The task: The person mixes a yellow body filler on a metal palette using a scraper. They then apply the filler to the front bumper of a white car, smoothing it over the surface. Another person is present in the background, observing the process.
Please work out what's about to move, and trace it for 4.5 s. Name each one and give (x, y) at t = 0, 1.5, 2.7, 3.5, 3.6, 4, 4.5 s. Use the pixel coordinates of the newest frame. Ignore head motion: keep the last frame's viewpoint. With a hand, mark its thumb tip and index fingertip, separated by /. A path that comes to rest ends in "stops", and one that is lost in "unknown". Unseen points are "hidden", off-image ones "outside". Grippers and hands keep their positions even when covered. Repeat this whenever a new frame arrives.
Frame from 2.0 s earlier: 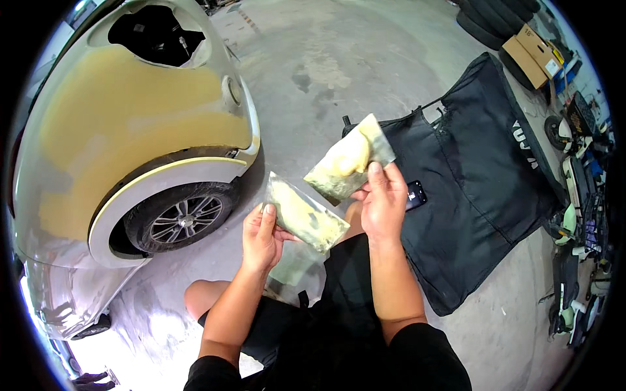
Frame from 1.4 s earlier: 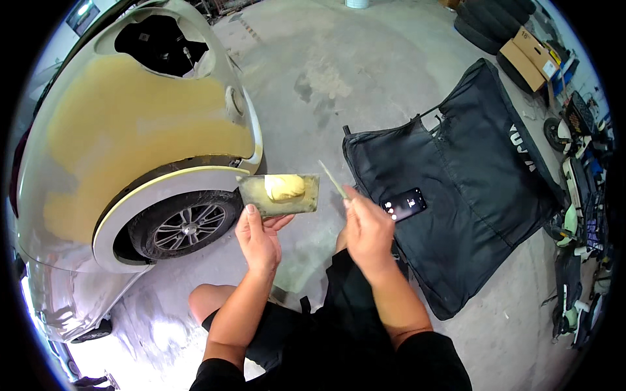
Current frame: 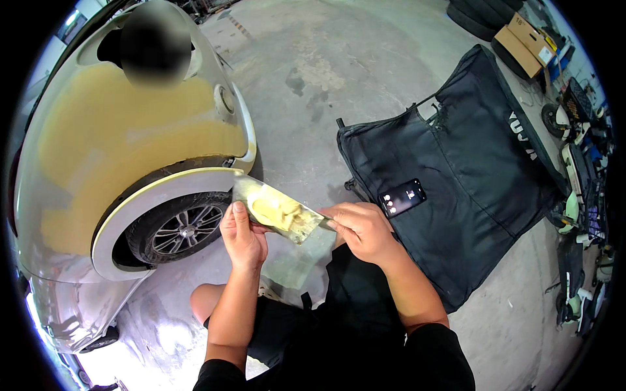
metal mixing palette: (277, 209) (278, 214) (287, 208) (290, 226) (291, 229) (260, 196) (289, 219)
flat metal scraper: (321, 220) (312, 218) (307, 196) (322, 204) (323, 205) (328, 208) (316, 197)
left hand: (233, 205)/(250, 197) (244, 208)/(260, 209) (248, 204)/(266, 199) (259, 202)/(277, 203) (257, 205)/(276, 204) (217, 203)/(236, 184) (268, 221)/(275, 196)
right hand: (335, 220)/(330, 214) (324, 223)/(318, 212) (325, 205)/(317, 188) (310, 223)/(290, 230) (308, 219)/(292, 225) (352, 204)/(344, 201) (320, 203)/(321, 219)

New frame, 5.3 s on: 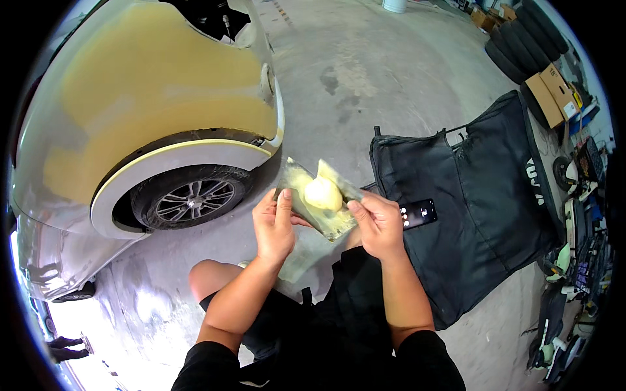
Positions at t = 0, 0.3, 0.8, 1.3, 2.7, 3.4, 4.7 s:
metal mixing palette: (315, 201) (307, 178) (304, 182) (318, 192) (318, 203) (320, 226) (283, 181)
flat metal scraper: (339, 186) (349, 183) (324, 180) (360, 182) (351, 174) (352, 204) (346, 203)
left hand: (287, 190)/(300, 190) (280, 189)/(301, 182) (280, 194)/(304, 189) (276, 184)/(298, 182) (286, 190)/(300, 191) (302, 195)/(319, 198) (241, 183)/(257, 164)
right hand: (352, 203)/(351, 197) (353, 202)/(352, 184) (335, 204)/(332, 189) (369, 198)/(370, 185) (366, 193)/(361, 185) (369, 188)/(361, 190) (367, 203)/(362, 193)

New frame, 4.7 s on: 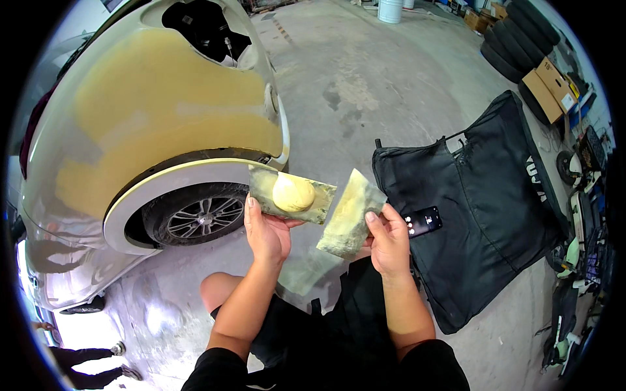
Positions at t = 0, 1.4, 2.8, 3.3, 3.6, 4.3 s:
metal mixing palette: (291, 195) (311, 210) (292, 218) (264, 209) (255, 209) (251, 213)
flat metal scraper: (351, 214) (335, 194) (333, 218) (337, 223) (303, 232) (297, 233)
left hand: (250, 198)/(265, 180) (283, 200)/(292, 198) (265, 205)/(280, 201) (228, 210)/(245, 201) (224, 213)/(240, 206) (228, 222)/(242, 214)
right hand: (371, 213)/(365, 203) (344, 210)/(341, 200) (343, 203)/(334, 203) (344, 217)/(340, 203) (316, 228)/(308, 224) (303, 229)/(302, 234)

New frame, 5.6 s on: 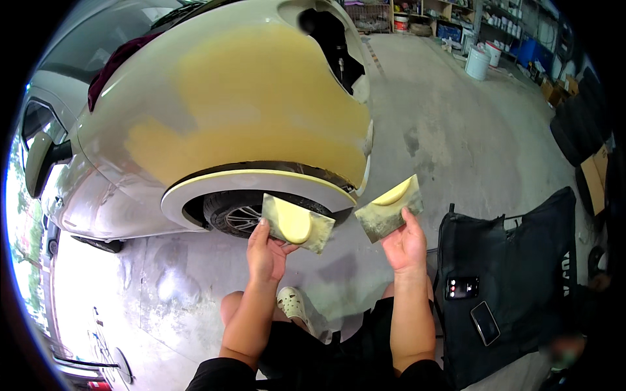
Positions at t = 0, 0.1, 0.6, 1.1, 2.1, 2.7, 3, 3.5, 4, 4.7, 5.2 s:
metal mixing palette: (296, 223) (287, 222) (263, 231) (249, 240) (247, 252) (266, 245) (267, 242) (272, 240) (293, 232) (282, 217) (304, 237)
flat metal scraper: (389, 208) (380, 204) (359, 184) (329, 179) (243, 129) (267, 131) (279, 154) (307, 172) (337, 224) (323, 245) (330, 235)
left hand: (264, 221)/(278, 213) (254, 220)/(268, 213) (233, 230)/(246, 222) (219, 245)/(231, 235) (224, 247)/(237, 244) (243, 236)/(257, 235) (243, 234)/(257, 232) (247, 231)/(262, 227) (265, 216)/(281, 217) (251, 217)/(267, 196) (287, 235)/(305, 217)
right hand: (406, 209)/(399, 197) (396, 204)/(389, 192) (368, 187)/(371, 168) (337, 185)/(337, 163) (248, 144)/(223, 121) (269, 147)/(249, 122) (289, 169)/(266, 144) (311, 193)/(305, 165) (346, 242)/(345, 214) (338, 250)/(333, 246) (340, 238)/(333, 236)

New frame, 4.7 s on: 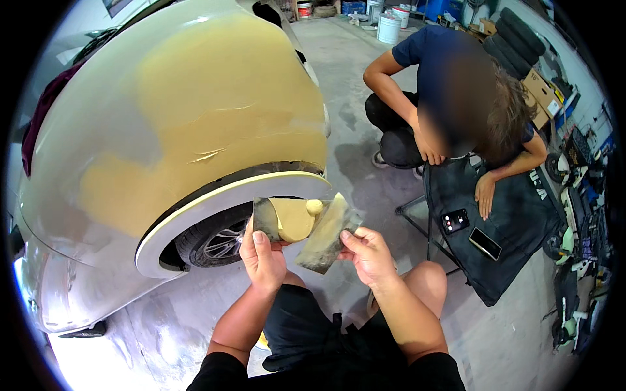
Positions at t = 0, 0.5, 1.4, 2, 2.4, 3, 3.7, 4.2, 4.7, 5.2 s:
metal mixing palette: (287, 220) (316, 232) (306, 233) (325, 243) (353, 241) (350, 204) (287, 232) (278, 223) (273, 266) (262, 265)
flat metal scraper: (329, 234) (334, 221) (337, 236) (388, 236) (407, 247) (382, 219) (360, 160) (296, 135) (290, 149) (300, 153)
curved gray wheel arch trim: (213, 200) (213, 200) (213, 200) (213, 200) (213, 200) (213, 200) (213, 200) (216, 208) (235, 232) (233, 232)
left hand: (255, 233)/(260, 205) (301, 236)/(306, 212) (277, 224)/(284, 221) (304, 226)/(317, 219) (331, 221)/(345, 219) (336, 218)/(338, 206) (261, 238)/(259, 220) (245, 225)/(254, 209) (244, 261)/(244, 238) (234, 258)/(238, 238)
right hand: (346, 233)/(338, 231) (345, 220)/(336, 221) (349, 248)/(340, 234) (397, 232)/(395, 227) (416, 244)/(413, 240) (394, 218)/(385, 220) (381, 158)/(370, 145) (317, 152)/(303, 130) (298, 163)/(280, 148) (308, 169)/(295, 152)

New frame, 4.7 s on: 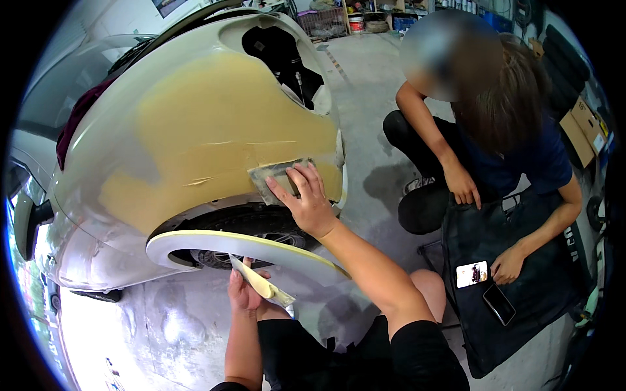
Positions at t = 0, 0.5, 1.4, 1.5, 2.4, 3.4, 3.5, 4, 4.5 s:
metal mixing palette: (261, 283) (253, 280) (260, 245) (263, 242) (272, 239) (305, 234) (318, 237) (328, 254) (288, 238)
flat metal scraper: (283, 181) (301, 183) (357, 174) (356, 182) (333, 252) (342, 240) (341, 240) (370, 210) (341, 252)
curved gray wheel arch trim: (237, 245) (234, 245) (231, 217) stops
left hand: (233, 273)/(242, 253) (228, 268)/(237, 252) (234, 243)/(243, 228) (235, 244)/(246, 227) (245, 236)/(254, 223) (284, 250)/(275, 224) (305, 251)/(298, 226) (304, 250)/(314, 246) (255, 236)/(262, 227)
right hand: (292, 195)/(271, 179) (311, 199)/(293, 182) (359, 191)/(359, 171) (360, 196)/(357, 179) (347, 257)/(334, 244) (354, 239)/(345, 239) (352, 239)/(342, 240) (383, 218)/(374, 214) (355, 249)/(351, 246)

